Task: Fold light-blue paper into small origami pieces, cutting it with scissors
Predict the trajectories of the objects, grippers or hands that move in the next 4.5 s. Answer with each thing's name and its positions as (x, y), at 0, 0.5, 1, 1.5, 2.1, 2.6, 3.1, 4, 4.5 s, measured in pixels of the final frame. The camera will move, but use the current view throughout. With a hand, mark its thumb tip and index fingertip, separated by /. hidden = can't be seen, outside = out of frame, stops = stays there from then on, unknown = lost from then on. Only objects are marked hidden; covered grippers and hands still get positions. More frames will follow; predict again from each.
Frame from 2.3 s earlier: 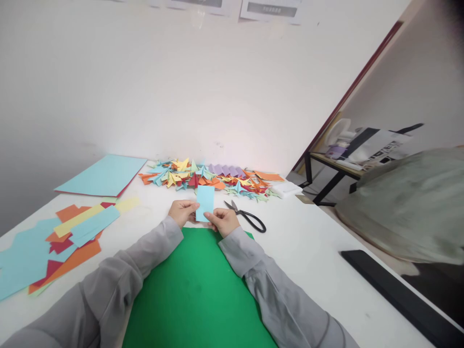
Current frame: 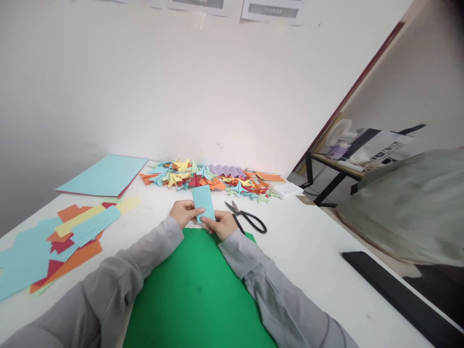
small light-blue folded paper: (204, 204) (205, 204) (206, 210) (205, 212) (206, 212) (207, 213) (207, 216) (207, 223) (209, 225)
left hand: (205, 210)/(201, 210) (198, 197)/(198, 207) (206, 212)/(199, 214) (204, 208)/(201, 209) (202, 203)/(200, 212) (206, 213)/(199, 213) (200, 201)/(199, 208) (204, 207)/(198, 213) (205, 209)/(200, 213)

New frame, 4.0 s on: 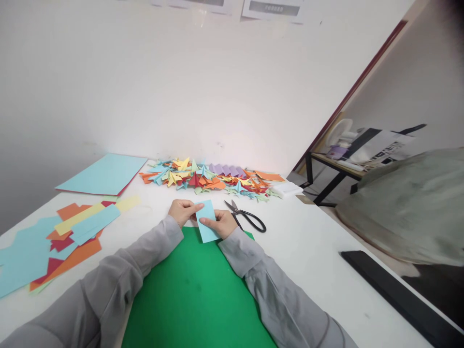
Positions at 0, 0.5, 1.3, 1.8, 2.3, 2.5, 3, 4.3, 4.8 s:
left hand: (204, 206)/(198, 212) (205, 208)/(200, 212) (204, 209)/(202, 205) (204, 208)/(201, 206) (204, 207)/(201, 210) (204, 207)/(200, 211) (204, 210)/(204, 214) (206, 216)/(203, 225) (204, 216)/(205, 222)
right hand: (200, 220)/(202, 221) (201, 218)/(202, 220) (206, 210)/(207, 215) (209, 208)/(209, 211) (210, 207)/(209, 212) (210, 207)/(210, 213) (210, 206)/(211, 211) (215, 203)/(216, 209) (228, 199)/(227, 206)

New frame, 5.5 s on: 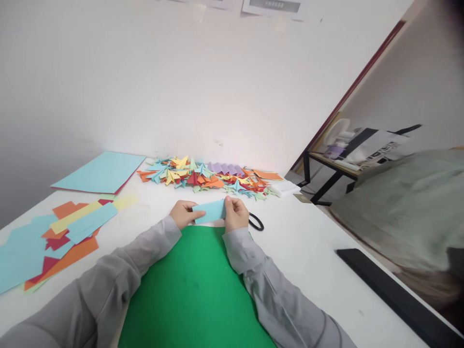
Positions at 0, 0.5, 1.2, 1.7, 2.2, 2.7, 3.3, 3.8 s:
small light-blue folded paper: (209, 212) (197, 212) (189, 206) (189, 205) (202, 195) (203, 198) (202, 205) (207, 205)
left hand: (206, 212)/(203, 212) (198, 203)/(195, 201) (197, 200)/(191, 201) (196, 199)/(191, 199) (203, 205)/(198, 211) (203, 207)/(198, 213) (197, 207)/(198, 197) (202, 206)/(201, 205)
right hand: (227, 196)/(225, 202) (204, 210)/(204, 215) (204, 216)/(204, 220) (203, 210)/(204, 215) (209, 205)/(211, 207) (208, 205)/(209, 209) (212, 206)/(207, 203) (212, 203)/(213, 201)

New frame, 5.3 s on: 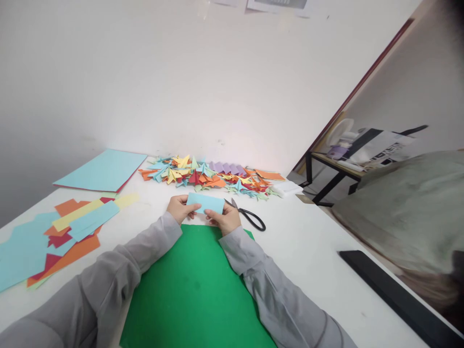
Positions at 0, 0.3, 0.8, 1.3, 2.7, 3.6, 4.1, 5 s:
left hand: (202, 205)/(198, 203) (205, 209)/(201, 199) (202, 205)/(197, 199) (206, 209)/(201, 203) (202, 202)/(197, 202) (200, 203)/(198, 190) (206, 208)/(204, 204) (206, 207)/(200, 201)
right hand: (205, 211)/(209, 206) (205, 209)/(209, 207) (207, 208)/(212, 200) (202, 211)/(210, 201) (204, 208)/(208, 211) (212, 204)/(218, 198) (205, 211)/(207, 204) (206, 209)/(211, 202)

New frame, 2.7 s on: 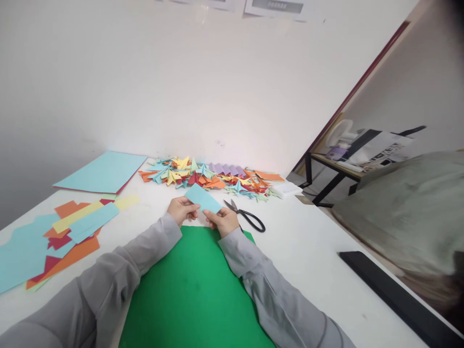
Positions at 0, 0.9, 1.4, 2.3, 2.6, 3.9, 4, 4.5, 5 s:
small light-blue folded paper: (203, 200) (207, 206) (207, 205) (208, 210) (204, 215) stops
left hand: (201, 203)/(197, 204) (200, 205)/(198, 192) (205, 209)/(204, 206) (206, 208)/(200, 203) (204, 207)/(203, 204) (205, 208)/(202, 206) stops
right hand: (204, 210)/(208, 213) (212, 206)/(217, 199) (205, 213)/(207, 206) (206, 211)/(211, 204) (206, 209)/(208, 211) (208, 206)/(209, 207) (208, 206)/(210, 207) (209, 207)/(211, 209) (210, 207)/(213, 210)

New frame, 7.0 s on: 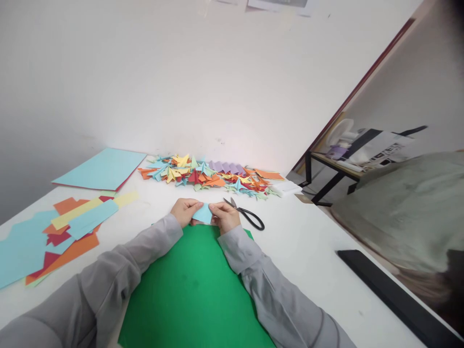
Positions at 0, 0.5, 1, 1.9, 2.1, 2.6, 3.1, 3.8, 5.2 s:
small light-blue folded paper: (204, 214) (208, 210) (209, 217) (210, 222) (204, 218) (203, 221) (204, 222) (203, 218) (199, 222)
left hand: (205, 203)/(203, 213) (209, 209)/(205, 213) (209, 214)/(203, 218) (210, 213)/(203, 222) (208, 209)/(206, 212) (205, 211)/(203, 212) (207, 211)/(202, 211) (206, 206)/(198, 208) (206, 211)/(204, 212)

